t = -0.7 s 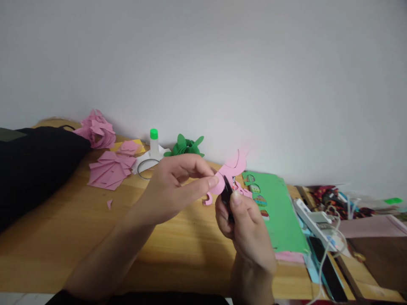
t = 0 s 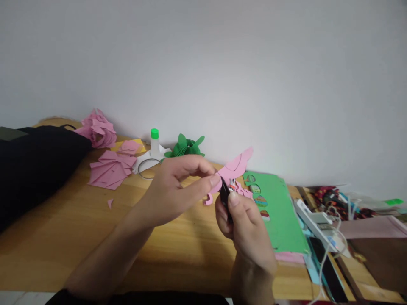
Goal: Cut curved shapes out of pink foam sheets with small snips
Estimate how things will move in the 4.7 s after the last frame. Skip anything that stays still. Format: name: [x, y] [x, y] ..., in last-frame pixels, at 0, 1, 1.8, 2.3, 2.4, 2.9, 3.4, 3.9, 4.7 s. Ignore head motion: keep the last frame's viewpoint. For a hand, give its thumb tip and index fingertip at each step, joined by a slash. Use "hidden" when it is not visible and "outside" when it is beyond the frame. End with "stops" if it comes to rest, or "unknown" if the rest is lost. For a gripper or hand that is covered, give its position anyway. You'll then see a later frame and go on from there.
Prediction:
small black snips: [225, 195] [225, 196] [225, 196] [224, 196] [224, 196] [223, 195] [225, 188] [248, 181] [302, 192]
curved pink foam piece: [234, 167] [235, 174] [235, 176] [237, 179] [237, 179] [235, 179] [235, 170] [228, 158] [275, 179]
left hand: [216, 178]/[214, 192] [214, 179]/[210, 194] [213, 181]/[210, 196] [213, 179]/[210, 196] [214, 180]/[211, 196] [212, 182]/[209, 200] [216, 179]/[218, 190] [218, 170]/[219, 172] unknown
right hand: [229, 192]/[223, 221] [228, 191]/[225, 224] [228, 189]/[223, 221] [227, 190]/[224, 221] [227, 190]/[223, 221] [224, 191]/[224, 222] [231, 182]/[221, 211] [252, 175]/[232, 191] [277, 191]/[278, 197]

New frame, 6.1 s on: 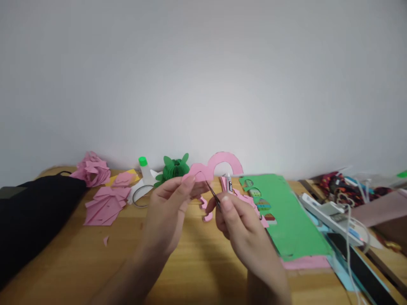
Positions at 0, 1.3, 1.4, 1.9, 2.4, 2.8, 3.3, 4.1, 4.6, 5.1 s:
curved pink foam piece: [212, 164] [217, 175] [217, 176] [216, 175] [215, 177] [215, 179] [214, 181] [211, 183] stops
left hand: [199, 176]/[200, 184] [202, 186]/[208, 189] [200, 187]/[206, 190] [203, 184]/[205, 190] [200, 186]/[203, 190] [201, 188]/[203, 188] [202, 189]/[201, 190] [197, 187]/[196, 187] [200, 192]/[206, 189] [198, 188]/[200, 189]
right hand: [220, 199]/[210, 221] [220, 186]/[209, 215] [220, 186]/[209, 215] [218, 186]/[211, 217] [216, 187]/[212, 218] [217, 187]/[213, 222] [216, 189]/[214, 223] [214, 190]/[214, 226] [214, 193]/[214, 227] [213, 193]/[213, 228]

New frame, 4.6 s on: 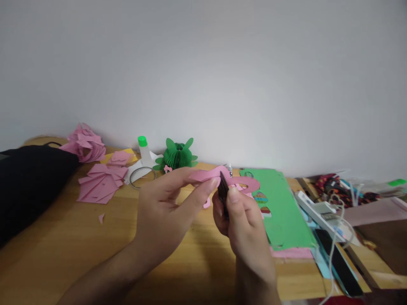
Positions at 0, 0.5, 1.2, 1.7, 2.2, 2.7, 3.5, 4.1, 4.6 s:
small black snips: [223, 191] [222, 191] [221, 194] stops
curved pink foam piece: [226, 176] [225, 177] [216, 173] [211, 172] [207, 173] [209, 168] [209, 171] stops
left hand: [211, 183]/[220, 181] [209, 179]/[213, 181] [206, 174]/[211, 182] [203, 171]/[208, 182] [198, 167]/[205, 182] [202, 176]/[205, 186] [200, 176]/[204, 190] [201, 177]/[204, 191] [203, 179]/[204, 195]
right hand: [228, 186]/[221, 220] [226, 186]/[221, 222] [223, 191]/[219, 225] [221, 191]/[221, 227] [218, 196]/[218, 228] [218, 192]/[218, 226] stops

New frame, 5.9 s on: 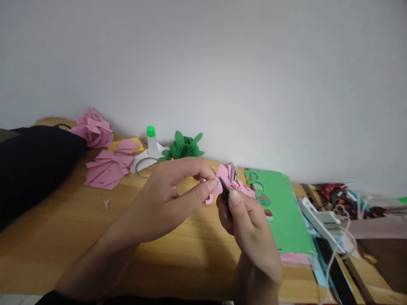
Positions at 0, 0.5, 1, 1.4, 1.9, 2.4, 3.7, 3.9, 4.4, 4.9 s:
small black snips: [225, 194] [227, 193] [226, 196] [225, 198] [224, 199] [230, 191] [392, 221] [346, 198] [216, 180] [216, 182]
curved pink foam piece: [223, 175] [225, 175] [225, 177] [224, 181] [223, 184] [213, 193] [326, 201] [300, 188] [207, 192] [206, 193]
left hand: [210, 182]/[217, 196] [212, 180]/[218, 192] [214, 183]/[217, 200] [212, 186]/[217, 199] [210, 186]/[213, 201] [212, 181]/[217, 190] [241, 186]/[239, 180] [216, 180]/[218, 176] [199, 193]/[202, 189] [202, 194]/[204, 190]
right hand: [226, 192]/[229, 225] [230, 188]/[229, 221] [229, 191]/[230, 224] [227, 191]/[231, 225] [228, 194]/[232, 228] [237, 186]/[226, 214] [343, 200]/[342, 213] [315, 187]/[317, 195] [206, 181]/[205, 183] [206, 183]/[205, 187]

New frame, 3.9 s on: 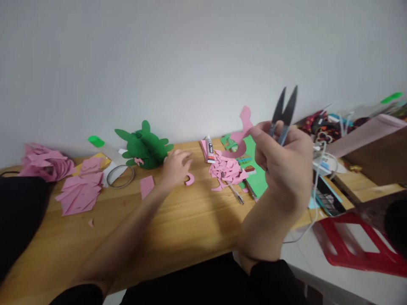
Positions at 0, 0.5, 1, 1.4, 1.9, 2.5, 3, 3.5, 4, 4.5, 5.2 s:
small black snips: [280, 123] [193, 159] [195, 161] [195, 161] [192, 167] [190, 169] [190, 169] [190, 168] [190, 167] [191, 168] [199, 169]
curved pink foam piece: [242, 133] [189, 174] [189, 175] [187, 175] [185, 173] [185, 172] [184, 172] [184, 172] [185, 172] [185, 172] [188, 173]
left hand: [191, 159]/[193, 155] [182, 178]/[185, 173] [186, 177]/[187, 174] [183, 176]/[186, 174] [181, 176]/[185, 175] [182, 176]/[185, 175] [181, 177]/[184, 175] [181, 177]/[184, 173] [181, 178]/[184, 173] [180, 177]/[184, 174] [170, 187]/[169, 184]
right hand: [253, 125]/[257, 134] [184, 164]/[184, 167] [186, 166]/[187, 170] [187, 168]/[190, 170] [187, 179]/[190, 175] [188, 179]/[190, 173] [187, 179]/[188, 173] [186, 177]/[187, 171] [186, 177]/[187, 171] [186, 177]/[187, 172] [193, 172]/[195, 168]

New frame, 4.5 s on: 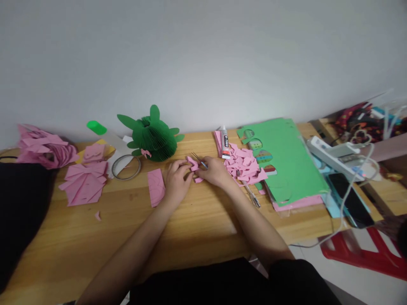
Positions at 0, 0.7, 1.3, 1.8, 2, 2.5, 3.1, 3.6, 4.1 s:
small black snips: [201, 162] [211, 164] [213, 174] [212, 175] [213, 174] [218, 173] [214, 182] [204, 181] [217, 166]
rectangular pink foam sheet with drawn curves: [156, 186] [156, 186] [156, 186] [156, 186] [156, 186] [156, 186] [157, 184] [163, 191] [182, 171]
left hand: [189, 171]/[193, 168] [179, 183]/[178, 180] [197, 181]/[199, 178] [196, 182]/[198, 179] [197, 183]/[198, 179] [163, 182]/[158, 171] [161, 187]/[155, 169] [156, 175]/[147, 186] [156, 165]/[155, 163]
right hand: [196, 172]/[197, 166] [203, 167]/[206, 162] [209, 175]/[203, 174] [207, 175]/[201, 177] [207, 174]/[204, 172] [207, 177]/[209, 170] [204, 183]/[206, 176] [181, 195]/[188, 183] [198, 177]/[207, 175]

